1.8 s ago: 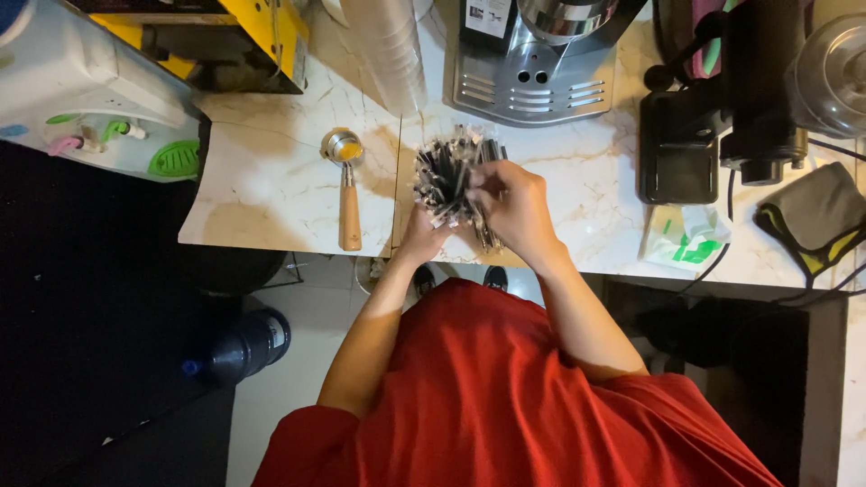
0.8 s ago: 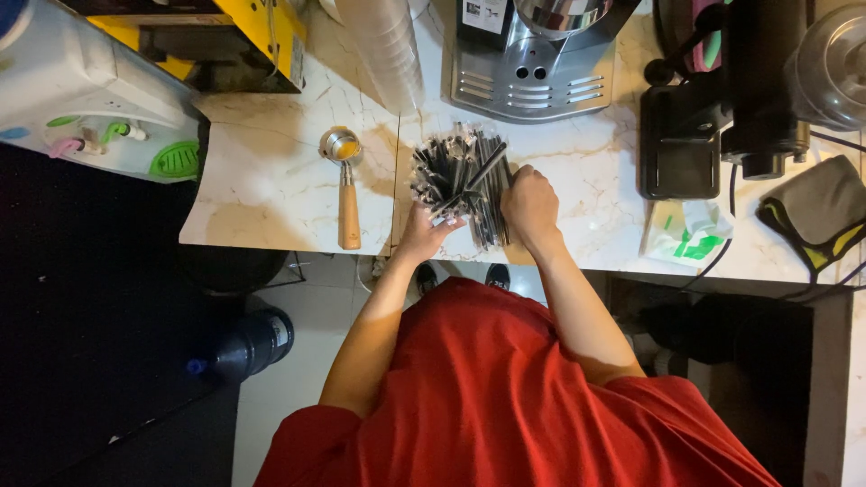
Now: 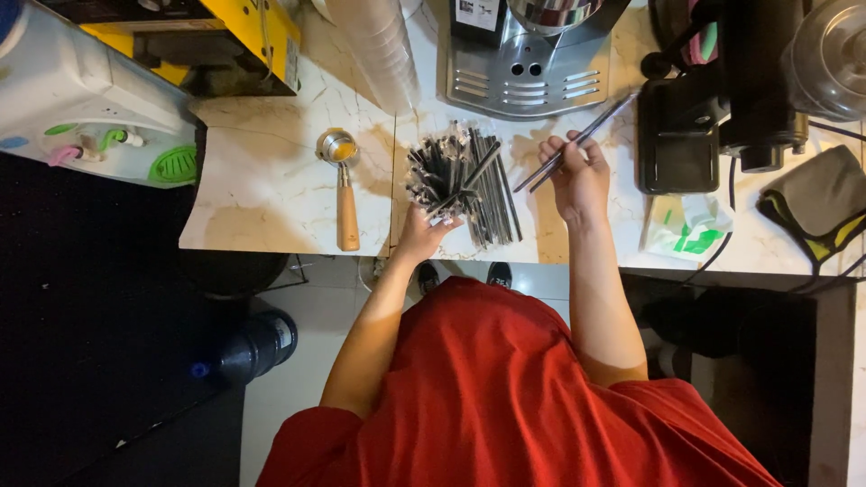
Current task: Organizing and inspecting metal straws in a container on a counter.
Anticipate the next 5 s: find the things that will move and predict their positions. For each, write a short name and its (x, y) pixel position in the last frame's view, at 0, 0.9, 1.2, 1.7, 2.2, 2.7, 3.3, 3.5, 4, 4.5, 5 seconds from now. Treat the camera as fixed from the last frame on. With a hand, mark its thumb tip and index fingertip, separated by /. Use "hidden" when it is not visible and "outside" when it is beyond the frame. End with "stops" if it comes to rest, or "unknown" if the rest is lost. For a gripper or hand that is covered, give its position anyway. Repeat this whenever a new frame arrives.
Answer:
pair of wrapped black straws: (575, 142) (588, 141) (588, 125) (476, 172) (469, 184) (483, 190) stops
pair of wrapped black straws: hidden hidden hidden hidden hidden hidden (500, 187) (509, 182) (539, 155) (590, 141) (560, 159)
right hand: (575, 142)/(573, 134) (582, 143)/(577, 136) (572, 132)/(566, 124) (459, 183)/(465, 187) (457, 199)/(454, 182) (503, 187)/(510, 181) (502, 198)/(514, 195) (510, 196)/(518, 191) (535, 150)/(537, 147) (571, 147)/(573, 139) (543, 162)/(543, 157)

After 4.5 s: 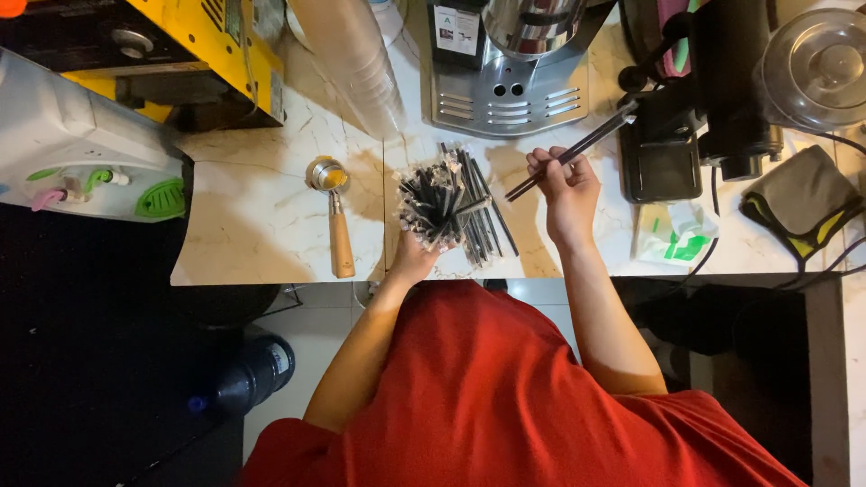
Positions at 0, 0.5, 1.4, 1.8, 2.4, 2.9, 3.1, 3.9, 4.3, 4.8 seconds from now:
pair of wrapped black straws: (571, 153) (543, 172) (458, 219) (468, 216) (468, 216) (468, 216) (468, 216) (468, 216) (468, 216) hidden
pair of wrapped black straws: hidden hidden hidden hidden (482, 198) (504, 190) (524, 182) (539, 174) (556, 171) (450, 197)
left hand: (457, 241)/(450, 221) (453, 240)/(448, 222) (448, 240)/(446, 215) (450, 239)/(447, 218) (444, 238)/(441, 228) (439, 237)/(436, 225) (441, 237)/(436, 224) (450, 235)/(443, 212) stops
right hand: (553, 159)/(554, 151) (527, 175)/(527, 171) (446, 220)/(453, 210) (507, 202)/(505, 190) (492, 220)/(492, 207) (506, 208)/(507, 196) (516, 188)/(509, 176) (518, 179)/(514, 179) (516, 176)/(506, 177) (433, 210)/(441, 208)

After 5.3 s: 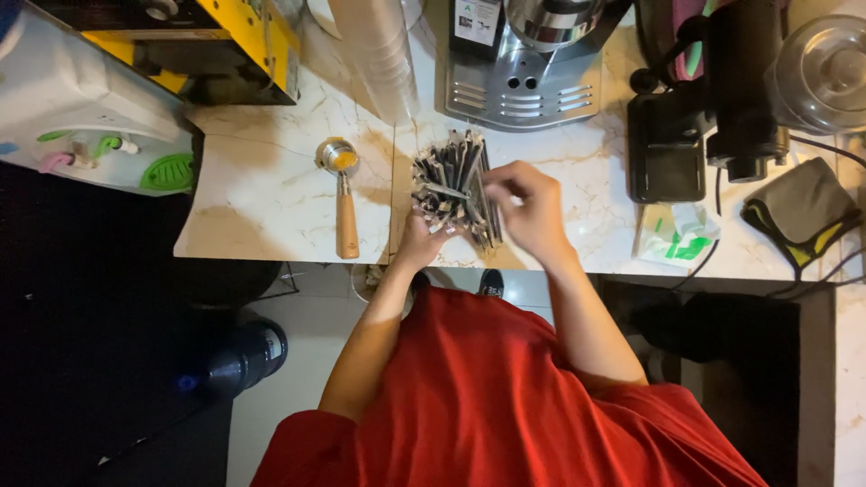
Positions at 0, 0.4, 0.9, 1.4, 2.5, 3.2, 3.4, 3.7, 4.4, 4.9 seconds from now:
few wrapped black straws: hidden (490, 193) (501, 183) (539, 162) (581, 161) (481, 177) (462, 189) (438, 187) hidden hidden
large bundle of wrapped black straws: (442, 189) (442, 189) (442, 189) (442, 189) (442, 189) (442, 189) (442, 189) (442, 189) (445, 183) (452, 174)
left hand: (454, 231)/(446, 210) (449, 231)/(444, 215) (449, 231)/(443, 220) (447, 233)/(443, 215) (443, 232)/(438, 215) (459, 229)/(452, 207) (450, 230)/(444, 211) (453, 230)/(442, 211) (470, 216)/(453, 175) (478, 210)/(437, 144)
right hand: (482, 186)/(482, 178) (488, 201)/(501, 196) (498, 200)/(509, 189) (533, 178)/(527, 165) (562, 167)/(560, 162) (457, 186)/(472, 189) (462, 199)/(460, 191) (482, 184)/(483, 181) (421, 236)/(450, 157) (419, 209)/(455, 150)

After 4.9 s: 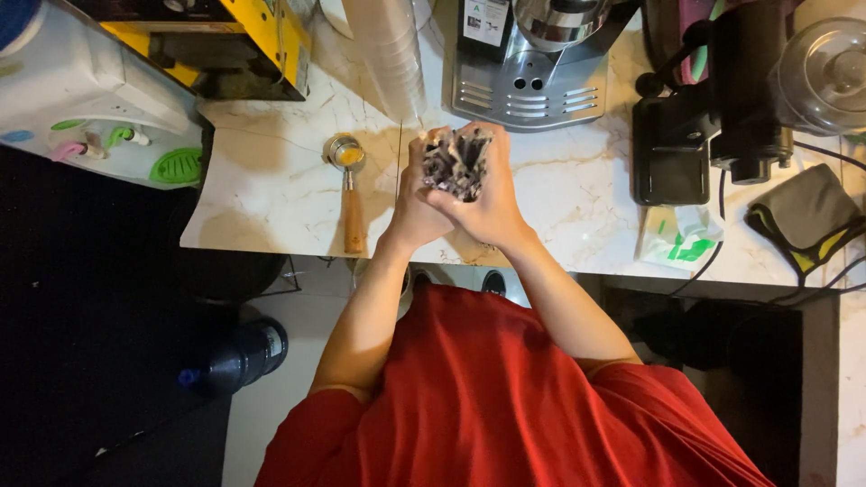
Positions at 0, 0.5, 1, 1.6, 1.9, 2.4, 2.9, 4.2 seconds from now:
left hand: (479, 200)/(441, 134) (484, 208)/(442, 123) (488, 203)/(441, 133) (471, 227)/(421, 122) (467, 236)/(409, 118) (414, 225)/(442, 170) (420, 217)/(443, 151) (466, 230)/(415, 171)
right hand: (421, 196)/(458, 138) (438, 227)/(513, 90) (439, 152)/(434, 140) (468, 182)/(438, 140) (493, 188)/(457, 143) (485, 187)/(470, 163) (483, 171)/(466, 127) (487, 209)/(499, 197)

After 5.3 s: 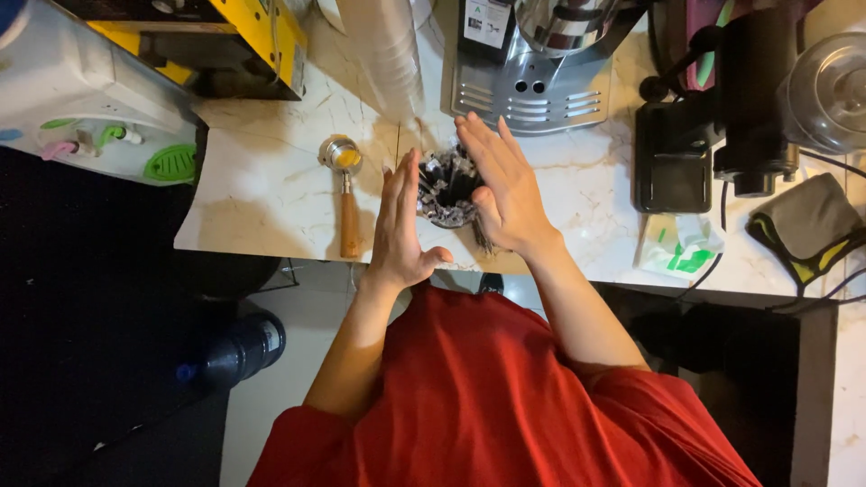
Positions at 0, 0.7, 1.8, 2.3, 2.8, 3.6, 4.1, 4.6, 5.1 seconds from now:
pair of wrapped black straws: hidden hidden (592, 164) (653, 160) (477, 175) hidden hidden hidden hidden
left hand: (455, 268)/(416, 160) (484, 242)/(464, 196) (479, 241)/(457, 201) (477, 237)/(461, 202) (478, 240)/(455, 197) (478, 243)/(460, 205) (478, 237)/(464, 207) (478, 235)/(463, 206) (479, 236)/(454, 195)
right hand: (479, 201)/(456, 126) (492, 212)/(504, 204) (542, 178)/(547, 172) (508, 191)/(523, 180) (460, 209)/(462, 180) (518, 203)/(489, 141) (466, 235)/(440, 193) (495, 219)/(504, 203) (499, 214)/(510, 199)

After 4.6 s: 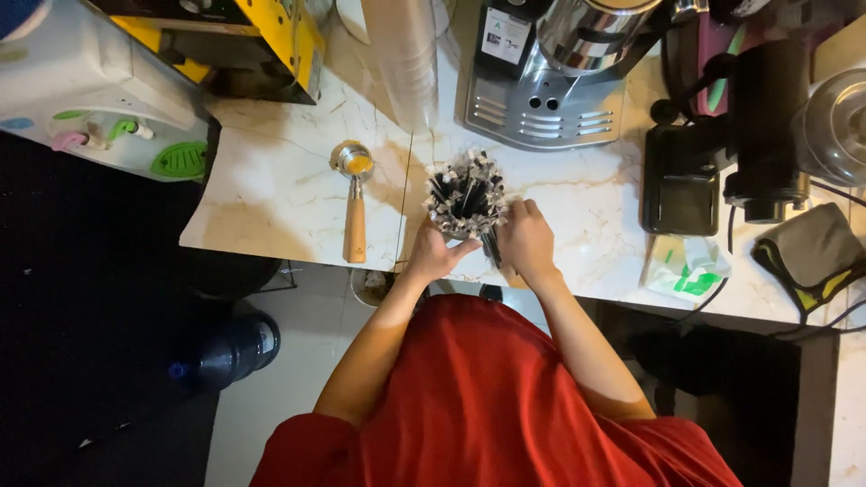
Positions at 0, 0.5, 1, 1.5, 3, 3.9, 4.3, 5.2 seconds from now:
pair of wrapped black straws: hidden hidden (518, 174) (581, 168) (492, 185) hidden hidden hidden
single wrapped black straw: hidden hidden (511, 201) (511, 201) (511, 201) (511, 201) (509, 197) (541, 168)
left hand: (485, 240)/(471, 210) (485, 241)/(462, 199) (484, 241)/(459, 196) (482, 239)/(470, 221) (479, 238)/(456, 195) (480, 239)/(464, 210) (481, 240)/(467, 218) (484, 239)/(470, 215)
right hand: (501, 226)/(511, 210) (505, 220)/(517, 206) (530, 212)/(525, 197) (563, 183)/(565, 171) (472, 202)/(480, 167) (509, 196)/(519, 184) (513, 202)/(518, 197) (531, 180)/(519, 182)

